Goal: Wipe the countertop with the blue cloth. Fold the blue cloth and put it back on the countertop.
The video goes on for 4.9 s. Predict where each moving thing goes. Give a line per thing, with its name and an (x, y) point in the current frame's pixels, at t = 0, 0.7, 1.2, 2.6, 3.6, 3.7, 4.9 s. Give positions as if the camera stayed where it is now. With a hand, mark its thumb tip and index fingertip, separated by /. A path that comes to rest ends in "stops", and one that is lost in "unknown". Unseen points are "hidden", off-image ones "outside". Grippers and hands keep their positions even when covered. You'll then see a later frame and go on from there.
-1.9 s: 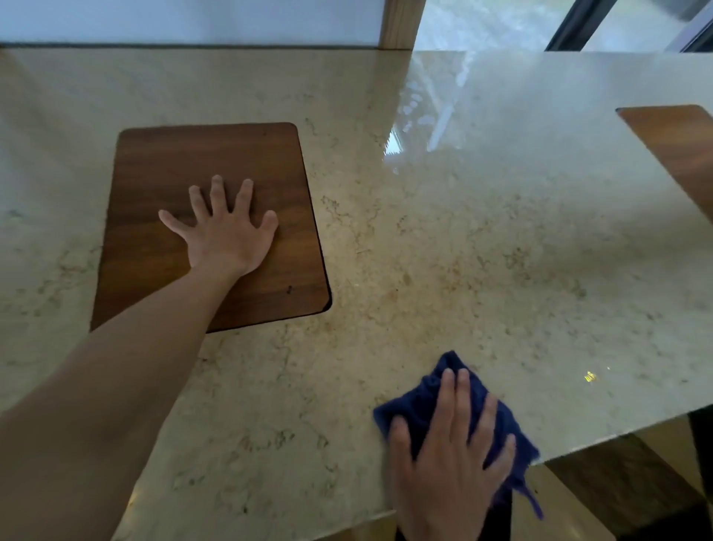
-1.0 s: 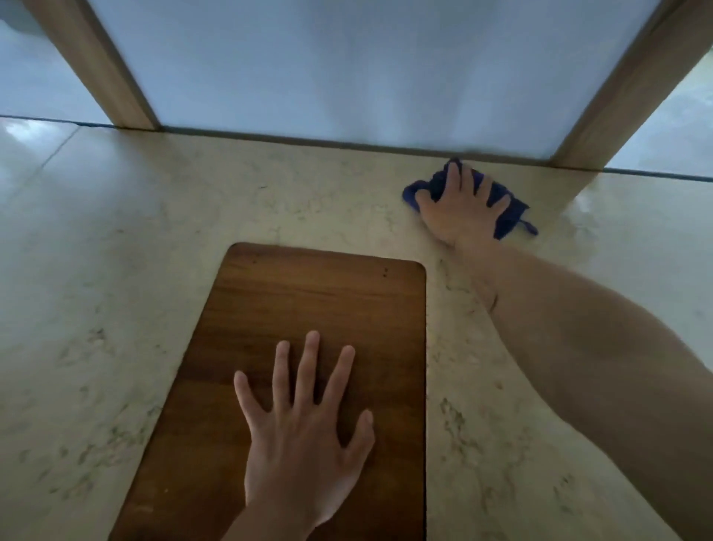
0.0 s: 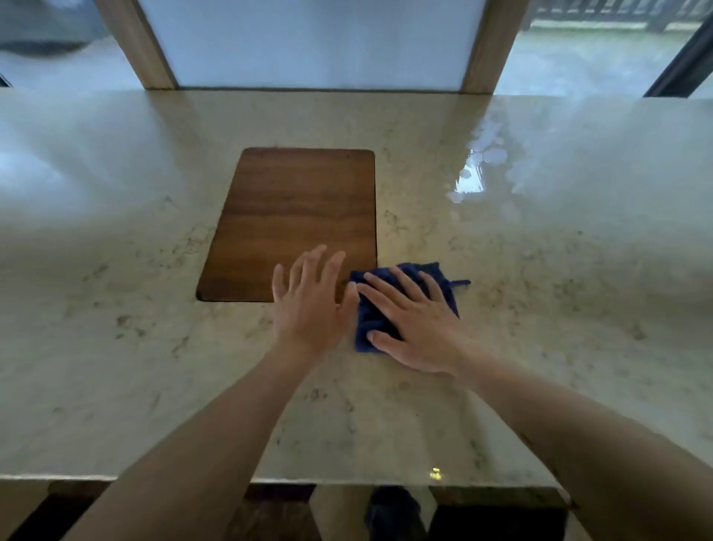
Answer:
blue cloth: (401, 305) (414, 432) (394, 461) hidden hidden hidden outside
left hand: (350, 280)/(339, 254) (371, 470)/(351, 440) (374, 502)/(376, 476) unknown
right hand: (369, 328)/(361, 283) (383, 475)/(375, 397) (418, 468)/(404, 415) unknown

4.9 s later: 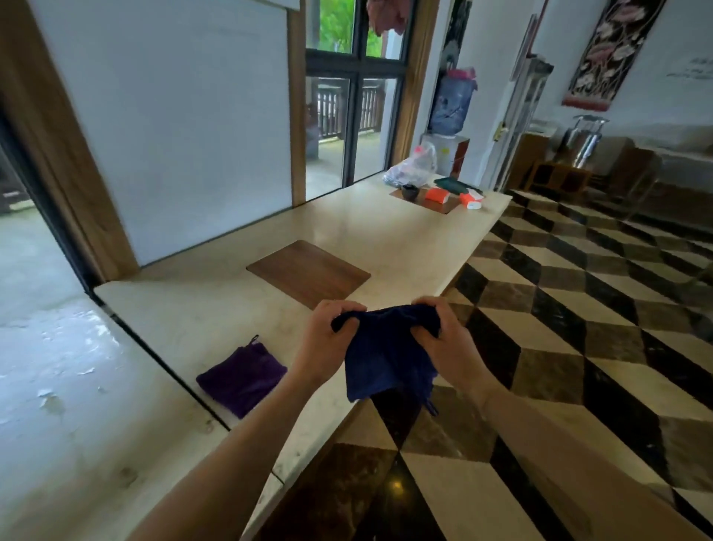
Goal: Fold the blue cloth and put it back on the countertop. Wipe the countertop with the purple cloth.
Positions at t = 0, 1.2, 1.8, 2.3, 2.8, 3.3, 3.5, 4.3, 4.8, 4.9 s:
blue cloth: (388, 351) (310, 406) (296, 419) stops
purple cloth: (242, 377) (242, 377) (242, 377) (245, 382) (236, 359) (187, 371) (171, 406) (207, 478) (230, 493) (224, 499)
left hand: (345, 315)/(362, 309) (267, 406)/(271, 396) (247, 413)/(245, 407) (214, 376)/(187, 387) (205, 357)/(201, 350) (137, 377)/(132, 364) (110, 414)/(109, 403) (140, 491)/(146, 472) (172, 503)/(172, 489) (165, 500)/(162, 486)
right hand: (411, 323)/(410, 302) (308, 379)/(298, 370) (292, 385)/(282, 368) (245, 355)/(255, 337) (246, 339)/(244, 329) (208, 339)/(205, 329) (192, 366)/(190, 355) (210, 428)/(204, 419) (237, 453)/(231, 432) (222, 476)/(213, 451)

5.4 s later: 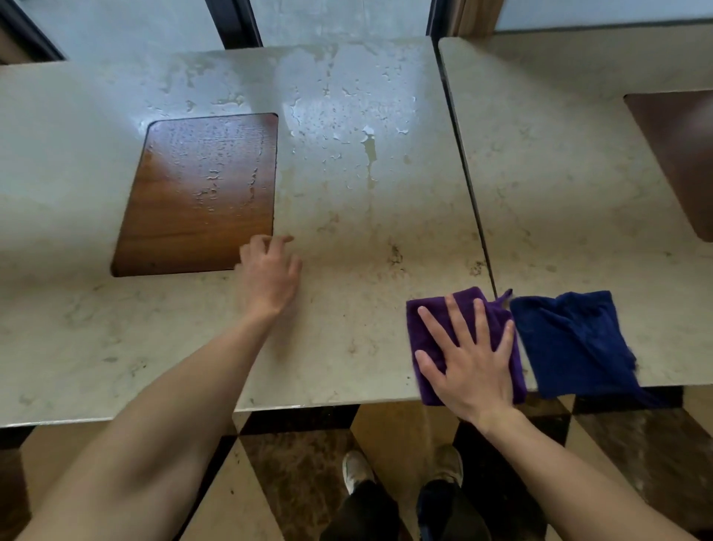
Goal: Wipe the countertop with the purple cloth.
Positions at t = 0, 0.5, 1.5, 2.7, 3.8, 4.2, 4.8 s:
purple cloth: (462, 346) (452, 289) (411, 69) (381, 238) (368, 220) (370, 99) (343, 59)
left hand: (289, 252)/(283, 238) (282, 209)/(270, 190) (280, 214)/(265, 197) (280, 207)/(270, 189) (226, 177)/(224, 166) unknown
right hand: (422, 351)/(430, 307) (414, 289)/(423, 250) (383, 69)/(390, 51) (349, 246)/(345, 214) (336, 197)/(356, 171) (338, 90)/(352, 70) (315, 64)/(315, 47)

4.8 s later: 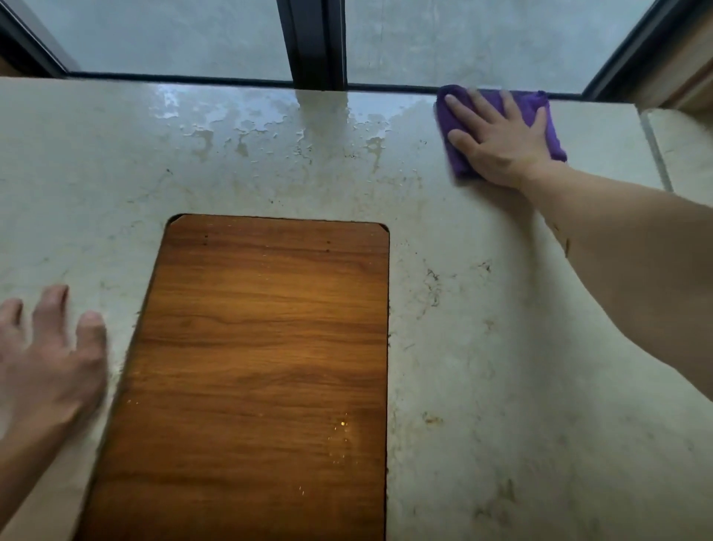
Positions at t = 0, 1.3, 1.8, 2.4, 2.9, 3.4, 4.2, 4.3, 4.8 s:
purple cloth: (499, 134) outside outside (454, 282) (418, 118) (383, 235) outside outside (306, 507)
left hand: (83, 305)/(49, 272) (91, 328)/(56, 293) (130, 331)/(109, 281) (132, 330)/(106, 279) (130, 328)/(101, 277) (134, 329)/(105, 278) stops
right hand: (452, 136)/(450, 104) outside outside (407, 246)/(428, 205) (375, 111)/(381, 84) (338, 240)/(337, 198) outside outside (254, 447)/(300, 393)

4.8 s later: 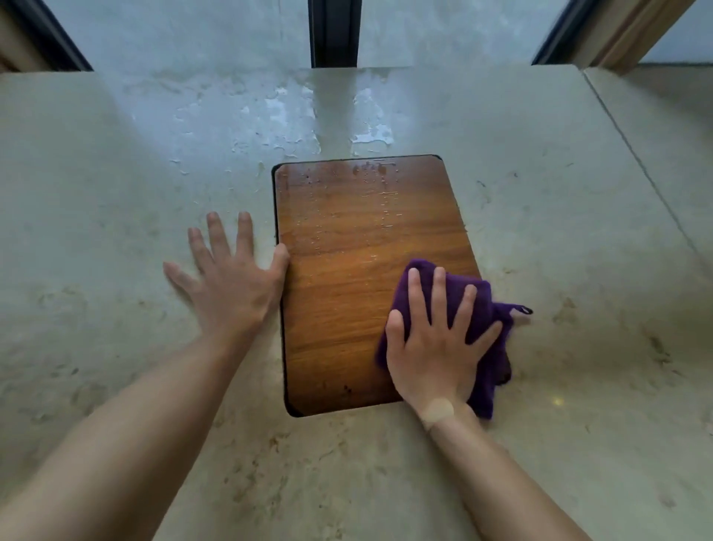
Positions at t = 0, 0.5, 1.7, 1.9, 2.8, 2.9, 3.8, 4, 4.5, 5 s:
purple cloth: (446, 335) (399, 125) (416, 393) (433, 501) (322, 257) (311, 195) (236, 149) (235, 219) (261, 530) outside
left hand: (281, 247)/(243, 216) (279, 248)/(239, 217) (278, 242)/(252, 220) (244, 250)/(230, 228) (219, 291)/(219, 248) (219, 293)/(219, 249) (207, 283)/(199, 226) (196, 270)/(180, 216) (52, 362)/(42, 302) outside
right hand: (398, 305)/(417, 268) (363, 114)/(376, 91) (375, 407)/(356, 356) (385, 510)/(373, 445) (276, 231)/(301, 194) (273, 182)/(305, 143) (202, 174)/(191, 138) (193, 249)/(185, 206) outside/(214, 475) outside/(232, 490)

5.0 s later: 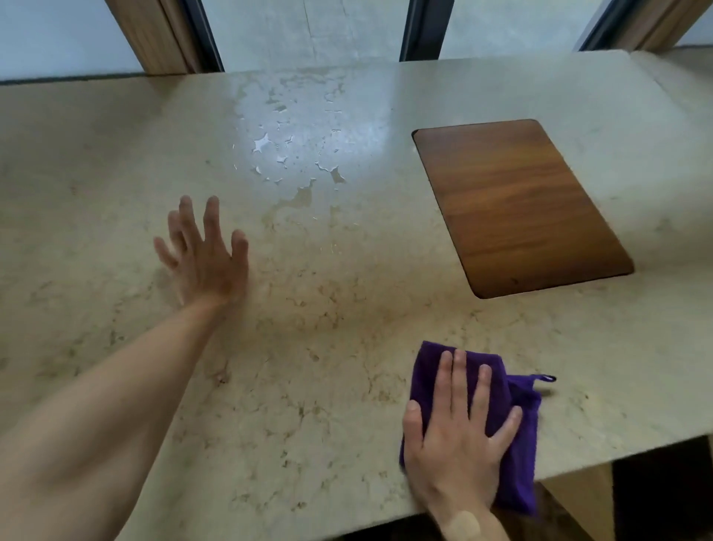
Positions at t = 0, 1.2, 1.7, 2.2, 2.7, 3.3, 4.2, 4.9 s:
purple cloth: (471, 422) (344, 81) (346, 182) (405, 436) (369, 425) (318, 169) (279, 123) (309, 432)
left hand: (240, 237)/(216, 207) (244, 247)/(223, 215) (245, 238)/(223, 211) (236, 236)/(219, 204) (172, 230)/(161, 200) (164, 218)/(152, 200) (165, 215)/(153, 196) (100, 256)/(89, 242)
right hand: (413, 394)/(445, 353) (318, 91)/(312, 70) (316, 200)/(305, 168) (356, 449)/(365, 386) (312, 412)/(349, 364) (281, 158)/(306, 129) (255, 138)/(240, 114) (269, 457)/(262, 393)

